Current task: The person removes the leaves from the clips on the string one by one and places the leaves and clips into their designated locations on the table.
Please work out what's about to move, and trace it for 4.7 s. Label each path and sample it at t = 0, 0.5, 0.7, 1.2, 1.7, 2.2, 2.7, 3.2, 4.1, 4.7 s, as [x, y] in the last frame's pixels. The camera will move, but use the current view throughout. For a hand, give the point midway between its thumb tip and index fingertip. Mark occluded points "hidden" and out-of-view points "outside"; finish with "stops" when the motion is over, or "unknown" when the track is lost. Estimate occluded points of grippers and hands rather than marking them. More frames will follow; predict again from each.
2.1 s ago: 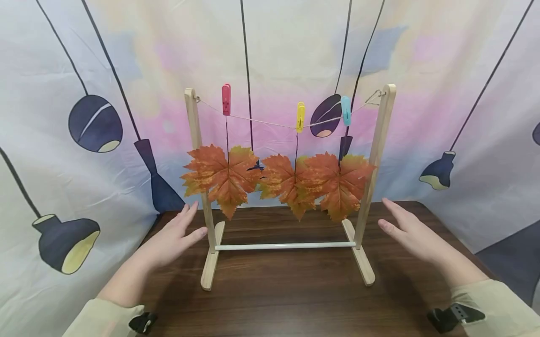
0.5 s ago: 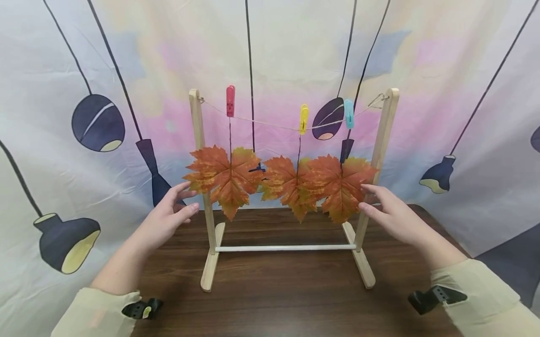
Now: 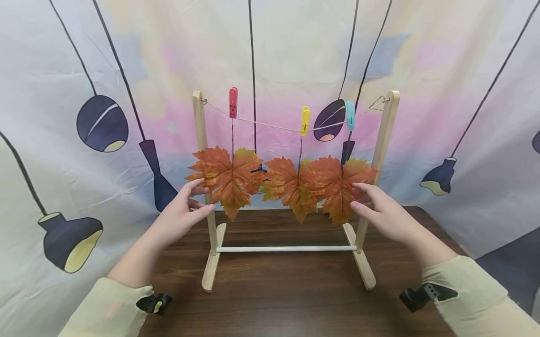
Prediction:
left hand: [202, 192] [211, 186] [213, 184] [217, 183] [220, 178] [222, 173] [224, 167] [226, 160] [231, 150] [230, 147]
right hand: [346, 194] [336, 187] [329, 183] [313, 177] [306, 170] [304, 165] [294, 159] [283, 154] [265, 134] [258, 124]

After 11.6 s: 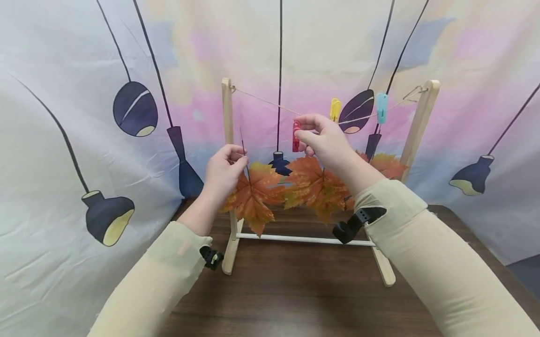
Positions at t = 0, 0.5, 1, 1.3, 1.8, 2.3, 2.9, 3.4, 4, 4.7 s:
orange maple leaf: [252, 195] [247, 204] [244, 213] [240, 220] [234, 232] [234, 244] [229, 257] [226, 266] [224, 274] [217, 277]
red clothespin: [296, 137] [313, 145] [329, 160] [343, 172] [356, 193] [360, 208] [374, 225] [386, 240] [394, 254] [400, 265]
left hand: [240, 155] [235, 162] [235, 172] [236, 180] [236, 193] [239, 206] [240, 220] [238, 233] [239, 239] [240, 250]
right hand: [288, 125] [305, 135] [323, 152] [336, 164] [351, 184] [356, 202] [372, 218] [386, 234] [390, 248] [399, 262]

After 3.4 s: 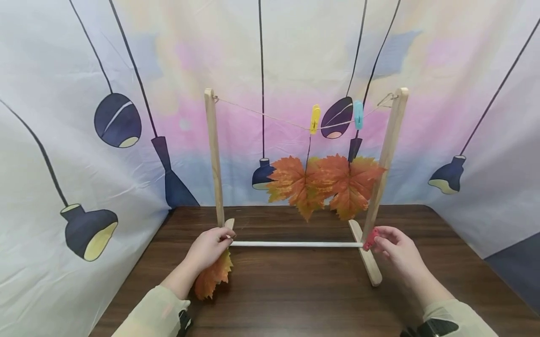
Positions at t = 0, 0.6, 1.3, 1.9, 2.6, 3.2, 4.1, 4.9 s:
red clothespin: [370, 240] [378, 253] [386, 263] [392, 272] [397, 280] [399, 289] stops
left hand: [226, 240] [227, 246] [228, 258] [230, 265] [230, 267] [230, 269] [230, 264] [235, 249]
right hand: [370, 234] [375, 248] [384, 260] [390, 269] [399, 280] [402, 294] [401, 293] [401, 277]

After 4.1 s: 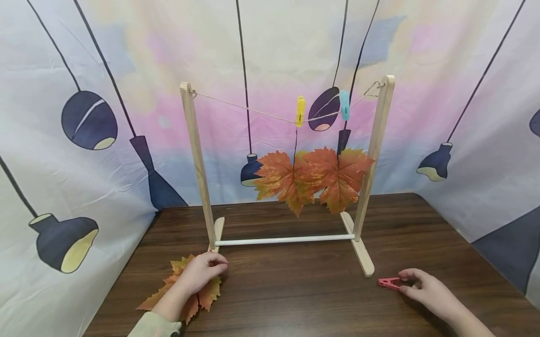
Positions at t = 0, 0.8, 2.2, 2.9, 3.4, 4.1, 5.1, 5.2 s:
left hand: [220, 266] [225, 250] [235, 219] [238, 207] [242, 197] [253, 187] [273, 172] [274, 170]
right hand: [393, 283] [393, 268] [369, 224] [364, 211] [364, 203] [356, 193] [346, 170] [346, 166]

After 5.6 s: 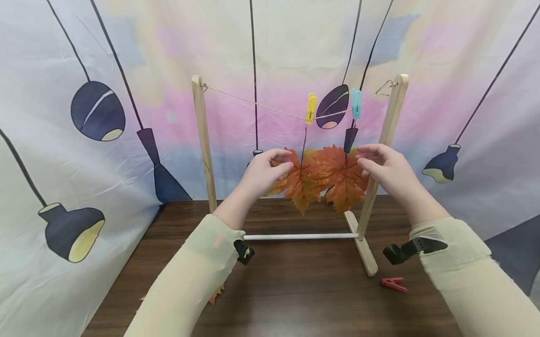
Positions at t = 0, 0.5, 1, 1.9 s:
left hand: [286, 159] [288, 156] [293, 153] [302, 146]
right hand: [352, 152] [339, 131] [329, 118] [312, 96]

